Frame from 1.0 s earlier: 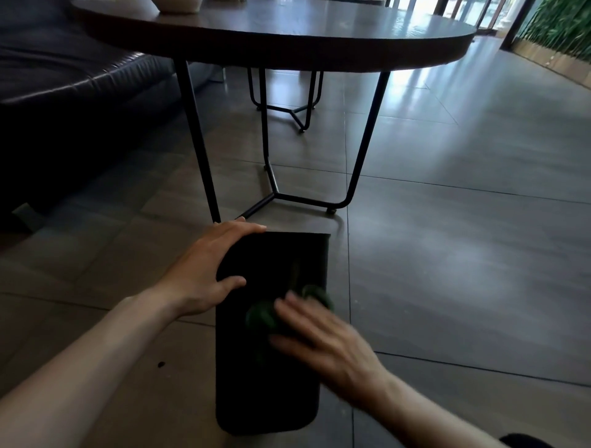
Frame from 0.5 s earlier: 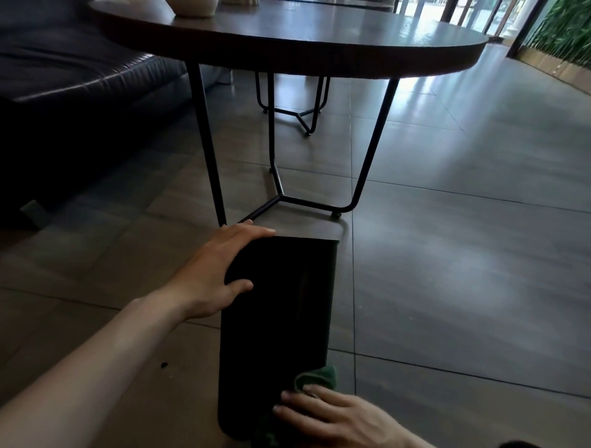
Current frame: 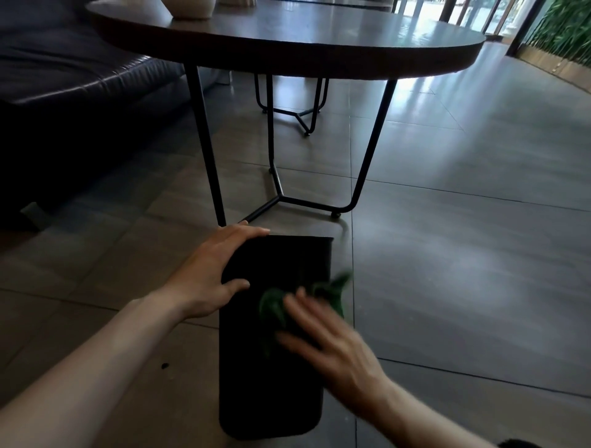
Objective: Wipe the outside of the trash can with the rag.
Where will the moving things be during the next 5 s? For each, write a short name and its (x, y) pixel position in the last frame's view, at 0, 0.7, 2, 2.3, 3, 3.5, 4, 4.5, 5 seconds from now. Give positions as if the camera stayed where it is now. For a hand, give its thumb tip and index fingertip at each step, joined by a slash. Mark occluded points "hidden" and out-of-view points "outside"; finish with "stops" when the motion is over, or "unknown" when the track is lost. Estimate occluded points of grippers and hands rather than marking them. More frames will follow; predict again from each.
black trash can: (273, 338) (280, 339) (275, 336) (271, 341) (277, 334) (259, 335) (242, 333) (242, 338) (256, 329)
green rag: (300, 305) (310, 319) (298, 345) (294, 275) (296, 351) (400, 278) (318, 355) (359, 279) (346, 285)
left hand: (249, 282)/(268, 230) (261, 282)/(282, 229) (252, 287)/(273, 234) (250, 284)/(271, 233) (257, 291)/(280, 235) (266, 262)/(254, 255) (221, 250)/(223, 242) (201, 269)/(213, 242) (207, 245)/(198, 241)
right hand: (296, 344)/(281, 327) (311, 354)/(293, 343) (289, 367)/(276, 364) (286, 309)/(276, 295) (288, 389)/(283, 390) (404, 279)/(410, 272) (324, 347)/(326, 344) (342, 248)/(358, 261) (340, 301)/(350, 280)

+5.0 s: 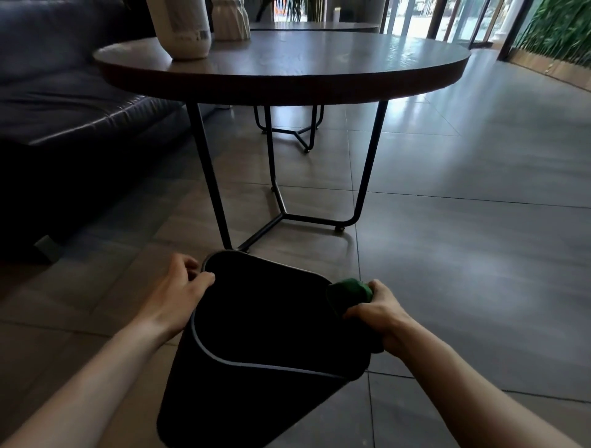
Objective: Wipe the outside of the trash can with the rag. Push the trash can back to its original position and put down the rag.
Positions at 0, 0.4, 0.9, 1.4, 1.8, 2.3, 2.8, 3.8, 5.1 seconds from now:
black trash can: (265, 351) (326, 334) (327, 333) (323, 337) stops
green rag: (352, 302) (409, 282) (407, 281) (370, 283) (364, 292) (338, 283) (340, 252) hidden outside
left hand: (211, 272)/(203, 267) (263, 295)/(265, 288) (281, 291)/(246, 267) (386, 317)/(383, 221) (365, 321)/(371, 268) (321, 290)/(335, 258) (294, 279)/(329, 226) unknown
right hand: (347, 319)/(356, 296) (403, 300)/(414, 278) (398, 295)/(404, 270) (370, 307)/(375, 260) (380, 304)/(372, 278) (362, 290)/(345, 259) (378, 261)/(351, 226) unknown

